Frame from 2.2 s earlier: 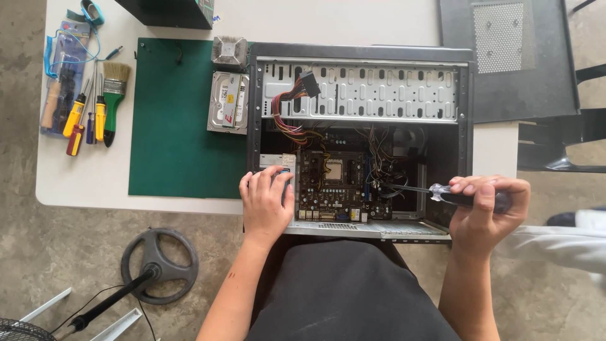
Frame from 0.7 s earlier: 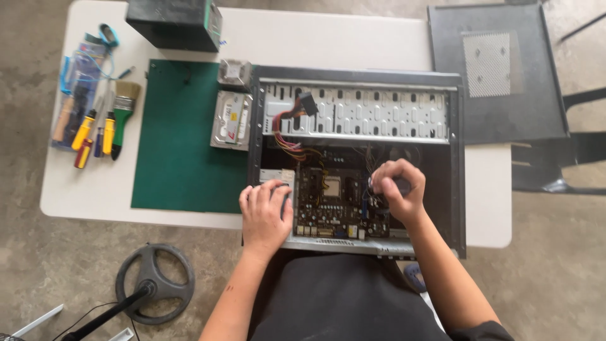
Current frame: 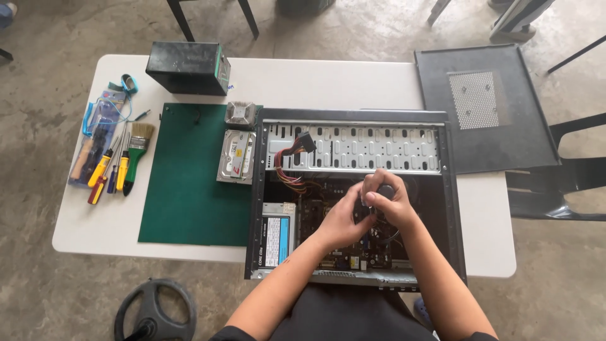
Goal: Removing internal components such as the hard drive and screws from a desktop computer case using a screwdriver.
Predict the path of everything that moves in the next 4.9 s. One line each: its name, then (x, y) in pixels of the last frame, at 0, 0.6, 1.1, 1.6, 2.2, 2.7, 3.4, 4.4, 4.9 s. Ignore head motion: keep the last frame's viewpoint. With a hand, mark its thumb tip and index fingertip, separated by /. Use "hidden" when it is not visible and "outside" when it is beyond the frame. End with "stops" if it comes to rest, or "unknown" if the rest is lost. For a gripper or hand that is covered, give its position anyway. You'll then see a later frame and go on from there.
clear-handled screwdriver: (377, 197) (366, 196) (361, 204) (368, 207) (373, 196) (369, 198) (384, 204) (432, 216) (423, 214)
left hand: (376, 218)/(368, 184) (369, 210)/(361, 200) (364, 214)/(365, 193) (366, 213)/(368, 198) (372, 209)/(377, 189) (369, 210)/(375, 188) (371, 210)/(371, 189) (353, 207)/(353, 209) (351, 213)/(354, 204)
right hand: (367, 194)/(372, 197) (357, 205)/(358, 197) (361, 204)/(367, 194) (355, 213)/(366, 195) (363, 208)/(384, 169) (366, 206)/(373, 185) (370, 206)/(395, 172) (457, 212)/(484, 206) (438, 214)/(463, 207)

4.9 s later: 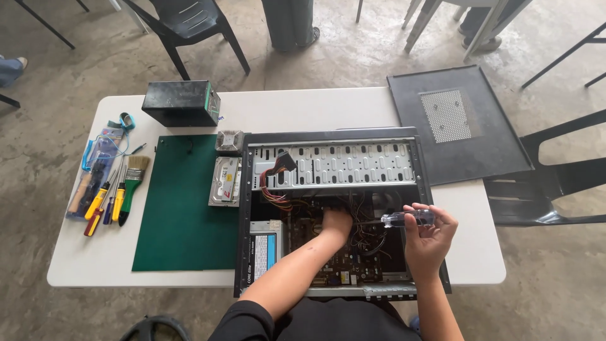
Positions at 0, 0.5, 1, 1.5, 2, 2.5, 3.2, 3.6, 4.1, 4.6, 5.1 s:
clear-handled screwdriver: (396, 220) (399, 220) (378, 206) (358, 200) (353, 205) (353, 208) (354, 206) (354, 206) (354, 205) (349, 203) (355, 202)
left hand: (339, 229)/(342, 221) (337, 231)/(341, 227) (342, 228)/(341, 213) (349, 216)/(352, 205) (346, 213)/(349, 207) (344, 216)/(348, 211) (346, 214)/(346, 211) (353, 223)/(358, 197) (356, 215)/(350, 201) (361, 213)/(354, 192) (356, 214)/(352, 196)
right hand: (409, 218)/(430, 210) (423, 222)/(440, 215) (383, 204)/(400, 192) (350, 196)/(356, 176) (346, 200)/(350, 182) (346, 204)/(351, 188) (348, 204)/(352, 190) (340, 209)/(352, 195) (337, 216)/(351, 186) (332, 219)/(345, 192) (351, 215)/(359, 188)

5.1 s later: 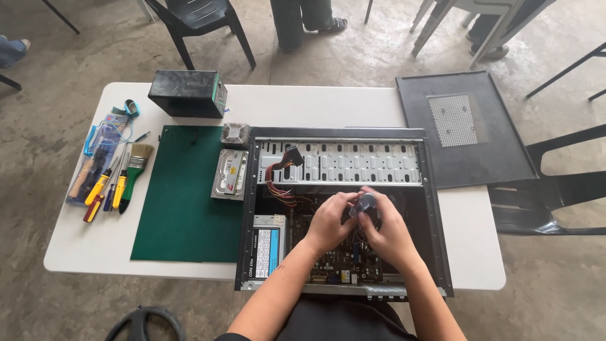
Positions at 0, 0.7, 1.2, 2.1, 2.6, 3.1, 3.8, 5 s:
clear-handled screwdriver: (364, 204) (354, 222) (365, 216) (427, 219) (435, 222) (440, 219) (436, 217) (444, 240)
left hand: (363, 216)/(361, 198) (357, 229)/(352, 187) (365, 225)/(358, 211) (342, 233)/(347, 224) (341, 232)/(346, 225) (337, 222)/(335, 220) (349, 219)/(345, 197) (154, 138)/(152, 132)
right hand: (359, 216)/(368, 190) (336, 225)/(349, 198) (352, 224)/(359, 215) (428, 219)/(432, 210) (452, 222)/(451, 213) (461, 218)/(455, 213) (464, 219)/(455, 213) (463, 219)/(441, 216)

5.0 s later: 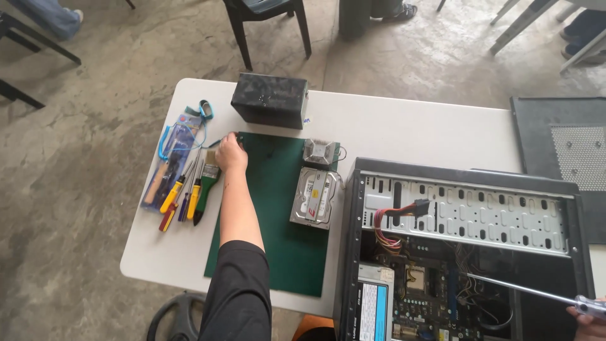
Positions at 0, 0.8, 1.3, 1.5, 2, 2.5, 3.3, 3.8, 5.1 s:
clear-handled screwdriver: (568, 300) (570, 284) (593, 310) (576, 331) (537, 316) (539, 318) outside hidden (528, 315)
left hand: (238, 143)/(236, 136) (380, 248)/(385, 239) (439, 282)/(436, 272) (440, 284)/(436, 273) (441, 281)/(436, 269) (443, 283)/(436, 271) (441, 283)/(435, 270) outside/(602, 340) (550, 337)/(570, 312)
right hand: (603, 282)/(565, 269) (597, 290)/(595, 278) outside (580, 337)/(589, 318) (523, 315)/(534, 301) (527, 318)/(537, 305) outside/(524, 335) (510, 317)/(504, 301) (519, 317)/(529, 277)

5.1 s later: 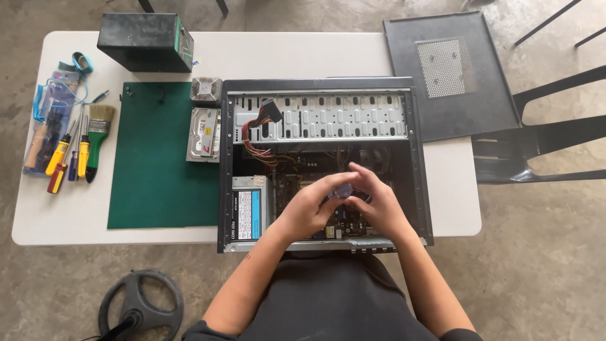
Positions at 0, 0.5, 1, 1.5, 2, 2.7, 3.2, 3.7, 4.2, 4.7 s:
clear-handled screwdriver: (342, 191) (341, 189) (343, 190) (342, 183) (336, 185) (329, 191) (332, 193) (338, 185) (349, 186) (344, 186)
left hand: (348, 200)/(355, 175) (347, 194)/(354, 170) (363, 203)/(350, 158) (358, 197)/(340, 168) (352, 195)/(342, 161) (352, 203)/(334, 165) (350, 202)/(335, 169) (343, 194)/(343, 169) (349, 197)/(354, 172) (354, 201)/(345, 177)
right hand: (346, 198)/(350, 164) (336, 197)/(345, 163) (333, 206)/(335, 175) (332, 208)/(335, 180) (342, 202)/(341, 175) (330, 211)/(329, 181) (336, 204)/(331, 183) (339, 198)/(338, 173) (342, 200)/(348, 178) (344, 202)/(344, 173)

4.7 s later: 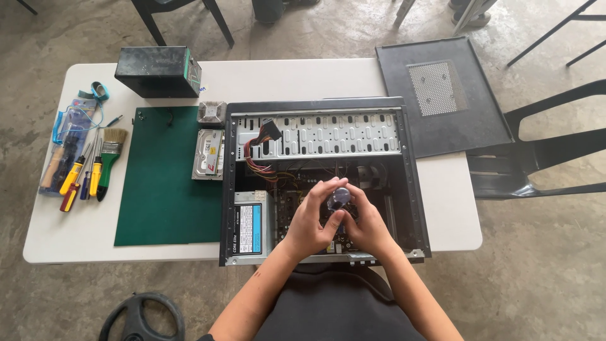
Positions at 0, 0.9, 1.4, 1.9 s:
clear-handled screwdriver: (340, 198) (334, 207) (370, 191) (399, 195)
left hand: (349, 211)/(340, 188) (354, 216)/(339, 195) (318, 189)/(322, 181) (328, 217)/(329, 205)
right hand: (341, 214)/(340, 185) (324, 216)/(330, 193) (374, 197)/(388, 176) (431, 196)/(443, 185)

